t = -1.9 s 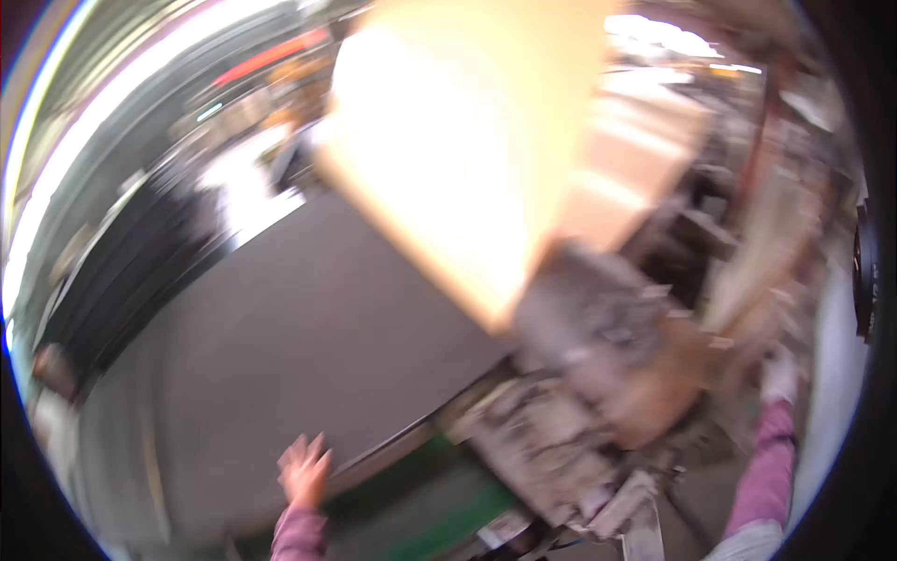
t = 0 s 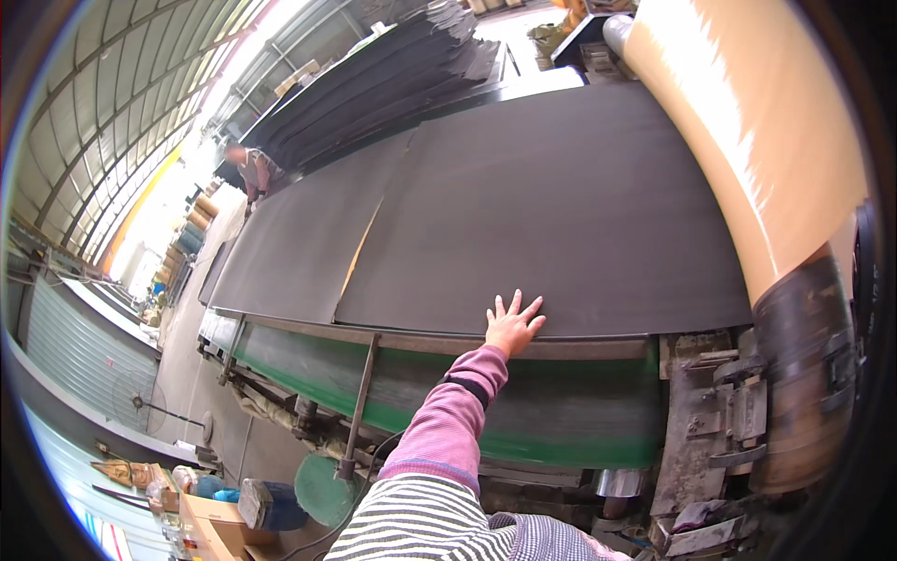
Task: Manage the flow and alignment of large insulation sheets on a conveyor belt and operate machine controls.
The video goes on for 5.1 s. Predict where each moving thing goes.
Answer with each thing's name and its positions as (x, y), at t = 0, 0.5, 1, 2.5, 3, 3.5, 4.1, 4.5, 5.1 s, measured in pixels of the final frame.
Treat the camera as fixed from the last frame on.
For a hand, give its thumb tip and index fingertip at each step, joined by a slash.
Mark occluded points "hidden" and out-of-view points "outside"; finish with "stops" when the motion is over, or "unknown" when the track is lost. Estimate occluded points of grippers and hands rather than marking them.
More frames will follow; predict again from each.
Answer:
black insulation sheet: (540, 210) (563, 219) (587, 228) (616, 220) (629, 208) (666, 213) (721, 234) hidden hidden
black insulation sheet: (294, 238) (294, 238) (294, 238) (294, 238) (424, 231) (458, 232) (571, 214) (542, 227) (580, 211)

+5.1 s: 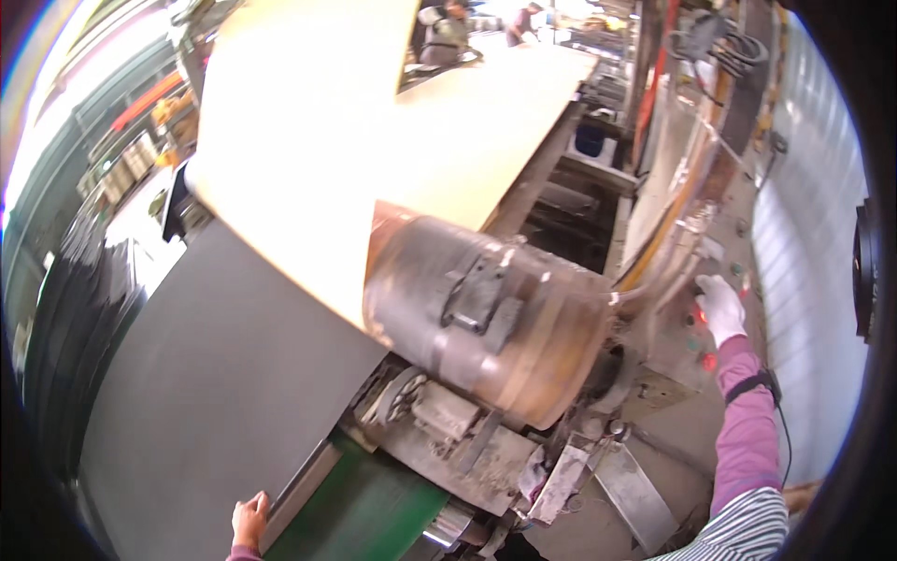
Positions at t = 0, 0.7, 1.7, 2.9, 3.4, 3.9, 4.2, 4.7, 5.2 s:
black insulation sheet: (210, 393) (220, 384) (221, 379) (221, 372) (222, 393) (223, 396) (223, 396) (223, 396) hidden
black insulation sheet: hidden hidden hidden hidden (121, 525) (143, 500) (163, 478) (192, 453) (194, 430)
left hand: (263, 497)/(265, 498) (255, 507)/(250, 492) (256, 506)/(253, 491) (265, 505)/(262, 491) (284, 500)/(278, 484) (224, 538)/(223, 544) (236, 551)/(234, 552) outside/(226, 558) (262, 526)/(252, 517)

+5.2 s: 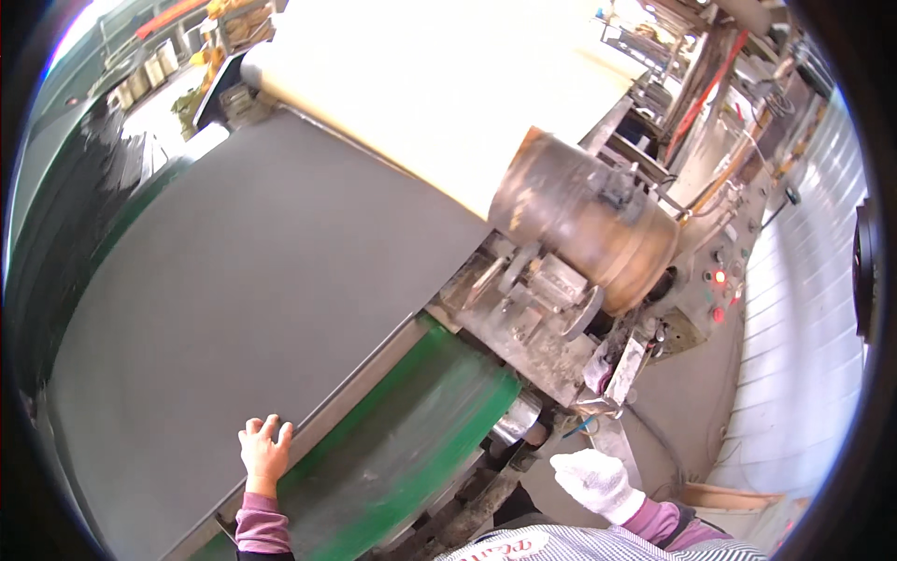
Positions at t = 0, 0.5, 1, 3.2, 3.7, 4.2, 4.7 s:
black insulation sheet: (238, 302) (318, 231) (294, 238) (284, 272) (230, 305) (285, 224) (334, 193)
black insulation sheet: hidden hidden hidden (97, 442) (129, 409) (142, 382) (187, 339)
left hand: (288, 431)/(274, 420) (315, 366)/(314, 353) (290, 381)/(290, 359) (340, 367)/(325, 360) (216, 489)/(185, 481) (185, 518)/(179, 520) (234, 490)/(224, 476)
right hand: (560, 477)/(556, 464) (711, 316)/(711, 308) (714, 270)/(713, 255) (680, 339)/(677, 323) (300, 433)/(291, 400) (367, 352)/(360, 331) (397, 404)/(389, 383)

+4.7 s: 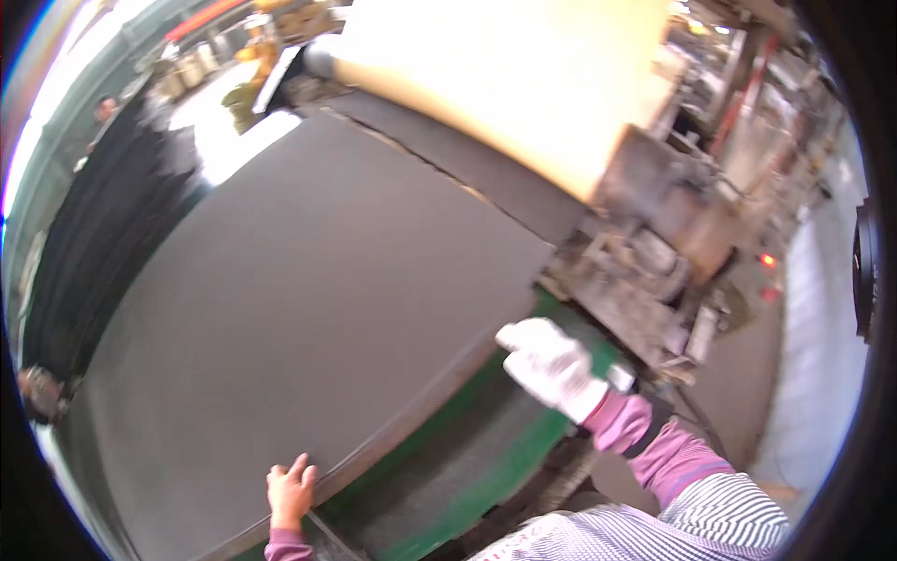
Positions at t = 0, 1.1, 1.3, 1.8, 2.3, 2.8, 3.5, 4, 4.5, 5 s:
black insulation sheet: (280, 309) (328, 278) (304, 306) (308, 306) (301, 309) (277, 330) (303, 279) (418, 190) (456, 161) (491, 143)
black insulation sheet: hidden hidden (95, 483) (95, 483) (95, 483) (100, 514) (128, 488) (168, 373) (279, 274) (331, 274)
left hand: (313, 472)/(302, 457) (375, 418)/(360, 406) (370, 443)/(364, 425) (313, 467)/(294, 471) (299, 480)/(297, 489) (274, 476)/(261, 471) (238, 506)/(232, 514) (279, 509)/(273, 502) (326, 479)/(323, 468) (415, 394)/(403, 389)
right hand: (519, 362)/(512, 341) (557, 502)/(555, 498) (551, 508)/(554, 507) (533, 504)/(544, 503) (542, 467)/(550, 471) (443, 447)/(427, 431) (362, 425)/(339, 406) (452, 333)/(431, 322) (502, 283)/(497, 268) (624, 434)/(618, 421)

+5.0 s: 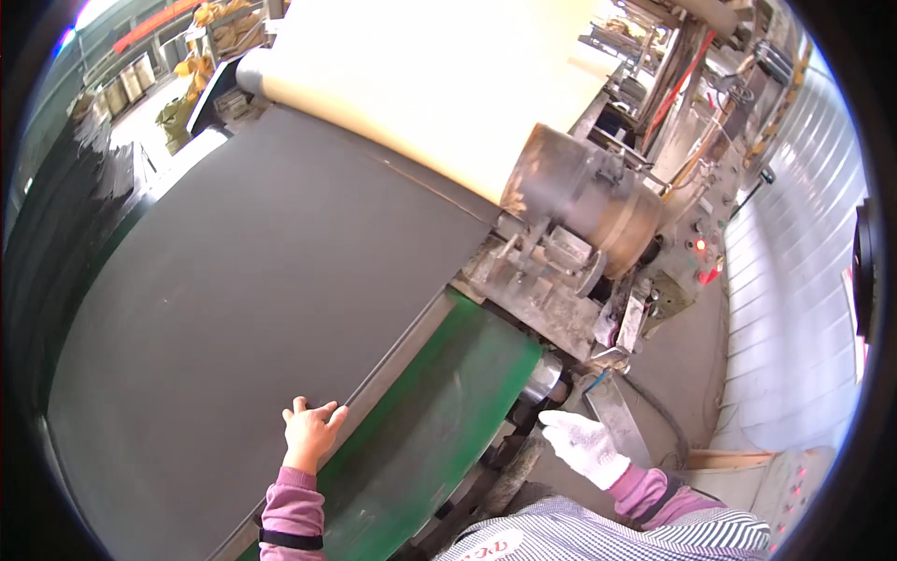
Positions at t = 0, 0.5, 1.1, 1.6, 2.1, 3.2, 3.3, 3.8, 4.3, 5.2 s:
black insulation sheet: (245, 309) (367, 219) (396, 183) (396, 183) (396, 183) (396, 183) (313, 247) (350, 201) (379, 169) hidden
black insulation sheet: hidden hidden hidden hidden hidden (138, 439) (151, 428) (188, 373) (238, 318) (211, 340)
left hand: (344, 412)/(333, 408) (359, 343)/(356, 340) (398, 313)/(386, 307) (394, 314)/(384, 306) (384, 322)/(377, 311) (232, 511)/(209, 513) (234, 522)/(210, 523) (247, 510)/(240, 500) (272, 490)/(266, 482) (267, 484)/(259, 480)
right hand: (550, 435)/(543, 422) (678, 306)/(678, 299) (694, 240)/(693, 228) (695, 238)/(690, 230) (691, 238)/(692, 231) (426, 427)/(411, 410) (347, 409)/(333, 384) (398, 322)/(397, 311) (426, 360)/(414, 350) (562, 516)/(565, 511)

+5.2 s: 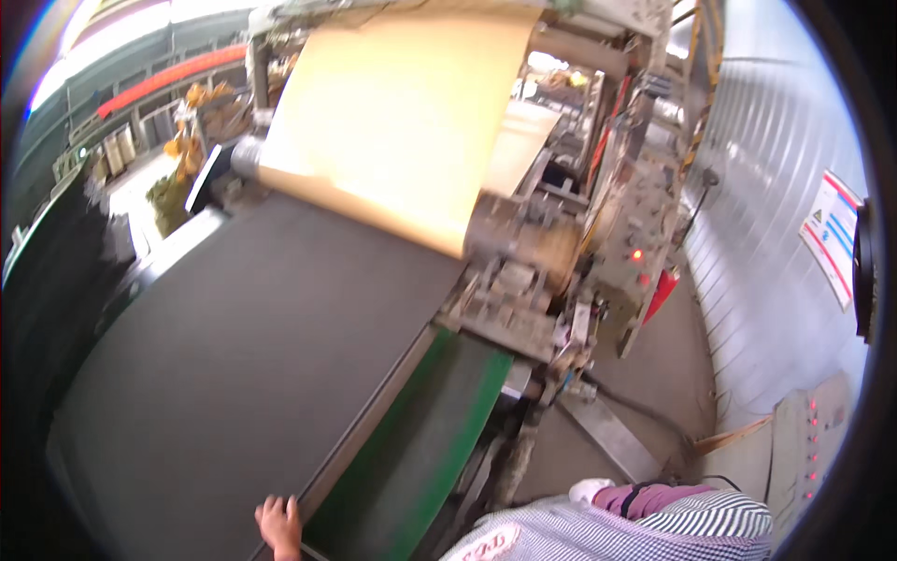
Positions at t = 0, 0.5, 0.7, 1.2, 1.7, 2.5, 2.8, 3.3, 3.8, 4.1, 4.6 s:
black insulation sheet: (245, 365) (249, 381) (251, 376) (266, 363) (273, 356) (322, 273) (353, 249) (377, 233) hidden hidden hidden
black insulation sheet: hidden hidden hidden hidden (142, 496) (205, 395) (249, 337) (278, 323) (266, 329) (267, 319) (258, 330)
left hand: (292, 502)/(283, 502) (235, 552)/(241, 560) (266, 529)/(261, 534) (284, 526)/(281, 520) (230, 559)/outside outside (263, 552)/(258, 544) (334, 474)/(319, 466) (259, 522)/(252, 517) (293, 493)/(288, 493) (244, 530)/(243, 538)
right hand: (574, 501)/(576, 498) (568, 499)/(571, 495) (562, 490)/(564, 485) (567, 474)/(574, 474) (382, 454)/(365, 445) (384, 372)/(371, 364) (409, 327)/(404, 326) (449, 373)/(438, 365) (455, 459)/(448, 452) (465, 468)/(461, 463) (481, 466)/(477, 462)

